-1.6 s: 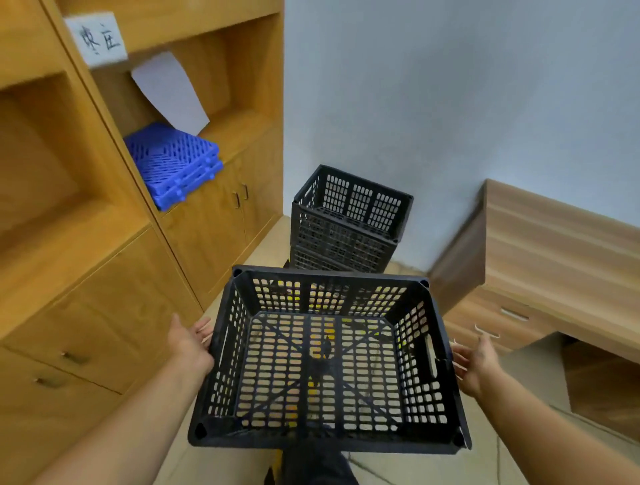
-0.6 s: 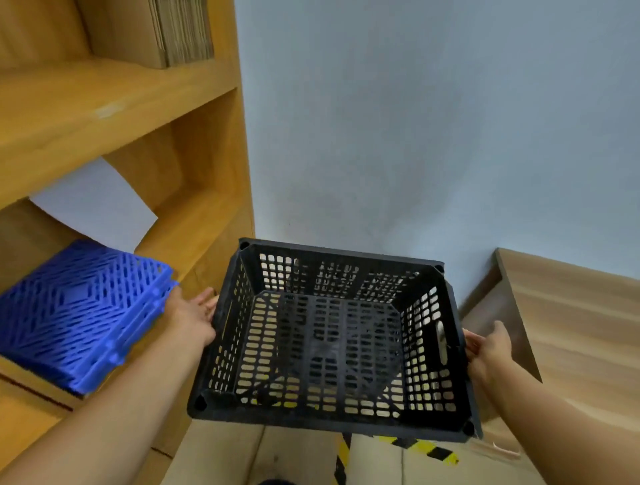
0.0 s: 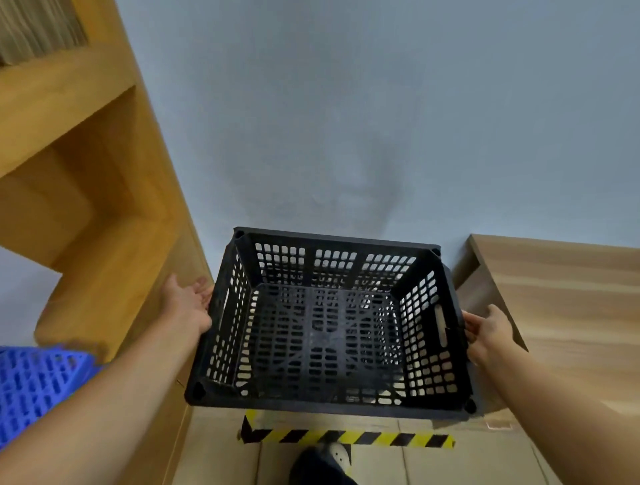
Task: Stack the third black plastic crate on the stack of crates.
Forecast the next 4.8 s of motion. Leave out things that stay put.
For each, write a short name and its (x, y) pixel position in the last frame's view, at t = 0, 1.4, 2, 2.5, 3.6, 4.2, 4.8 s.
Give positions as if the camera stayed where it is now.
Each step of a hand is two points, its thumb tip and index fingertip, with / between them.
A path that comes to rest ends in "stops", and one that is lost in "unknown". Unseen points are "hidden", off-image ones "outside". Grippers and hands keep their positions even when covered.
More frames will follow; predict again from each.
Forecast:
black plastic crate: (330, 325) (348, 266) (345, 272) (343, 267) (350, 262) (350, 265) (344, 258)
left hand: (178, 272)/(215, 275) (266, 258)/(257, 244) (249, 288)/(255, 268) (247, 280)/(255, 261) (295, 275)/(281, 245) (288, 250)/(278, 223) (297, 221)/(291, 189)
right hand: (484, 306)/(448, 314) (443, 279)/(444, 273) (449, 307)/(450, 292) (445, 301)/(447, 290) (409, 275)/(424, 250) (411, 242)/(425, 219) (396, 226)/(410, 203)

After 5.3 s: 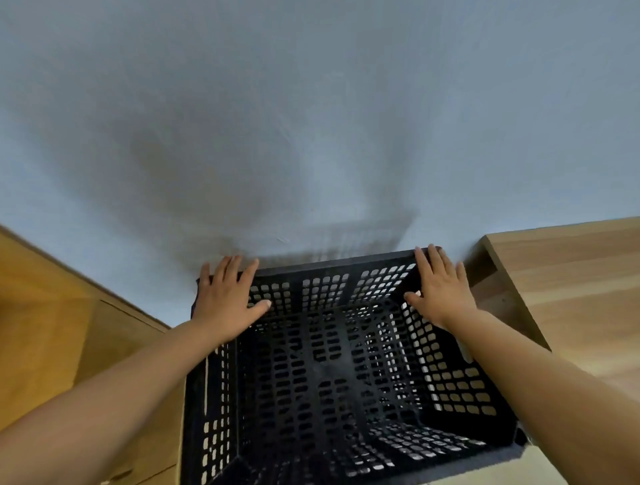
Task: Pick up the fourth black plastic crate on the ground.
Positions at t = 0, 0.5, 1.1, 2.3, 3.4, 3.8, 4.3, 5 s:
black plastic crate: (335, 370) outside stops
left hand: (271, 299)/(255, 255) (450, 340)/(464, 304) outside unknown
right hand: (404, 290)/(419, 244) (513, 399)/(545, 360) outside unknown

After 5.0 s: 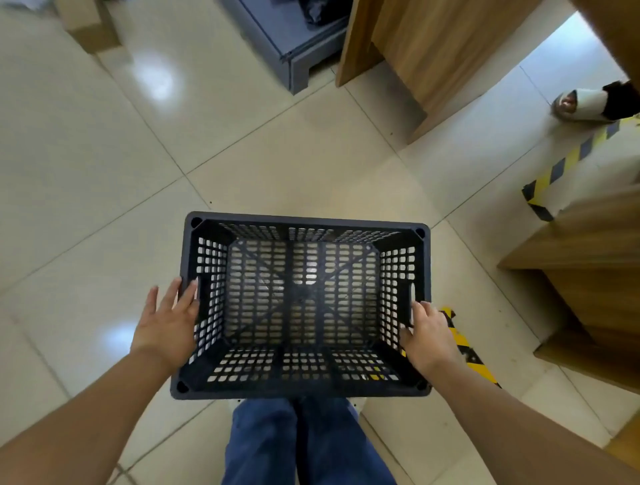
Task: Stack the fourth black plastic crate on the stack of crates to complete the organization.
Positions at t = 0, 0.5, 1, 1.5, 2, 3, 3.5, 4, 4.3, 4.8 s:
black plastic crate: (303, 303) (306, 303) (287, 312) (225, 312) (62, 351) outside hidden hidden hidden hidden
left hand: (186, 327)/(198, 289) (170, 285)/(183, 270) (63, 288)/(116, 282) outside unknown
right hand: (401, 325)/(410, 299) (416, 293)/(416, 291) (440, 280)/(408, 289) (434, 203)/(365, 242) unknown

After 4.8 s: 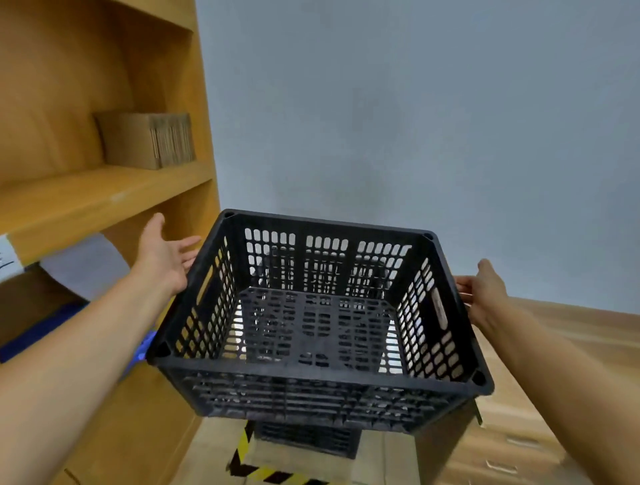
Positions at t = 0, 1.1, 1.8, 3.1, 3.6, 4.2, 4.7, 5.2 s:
black plastic crate: (320, 320) (306, 222) (313, 228) stops
left hand: (164, 212)/(208, 239) (229, 148)/(249, 169) (244, 156)/(256, 177) (281, 221)/(273, 221) (279, 219)/(265, 225) (279, 219)/(262, 227) (277, 213)/(267, 227) (267, 209)/(268, 220)
right hand: (478, 262)/(449, 276) (412, 182)/(392, 195) (409, 184)/(391, 196) (374, 232)/(389, 240) (369, 224)/(385, 239) (367, 224)/(380, 238) stops

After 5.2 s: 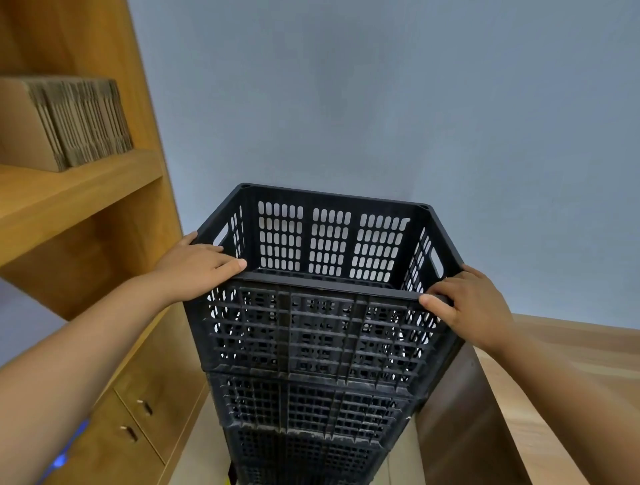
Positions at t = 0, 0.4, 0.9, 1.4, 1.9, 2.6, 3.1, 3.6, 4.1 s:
black plastic crate: (322, 285) (321, 285) (323, 281) (319, 280) (320, 281) (318, 284) (321, 277) (335, 276) (330, 286)
left hand: (240, 260)/(244, 263) (255, 255)/(255, 264) (324, 272)/(318, 251) (230, 252)/(241, 238) (258, 210)/(261, 188) (262, 209)/(256, 176) (270, 215)/(268, 179) (369, 230)/(376, 192) (345, 247)/(365, 212)
right hand: (420, 290)/(430, 303) (413, 284)/(410, 281) (339, 277)/(344, 250) (405, 276)/(402, 252) (405, 235)/(414, 210) (398, 227)/(410, 202) (394, 224)/(409, 197) (394, 225)/(411, 195) (409, 218)/(422, 195)

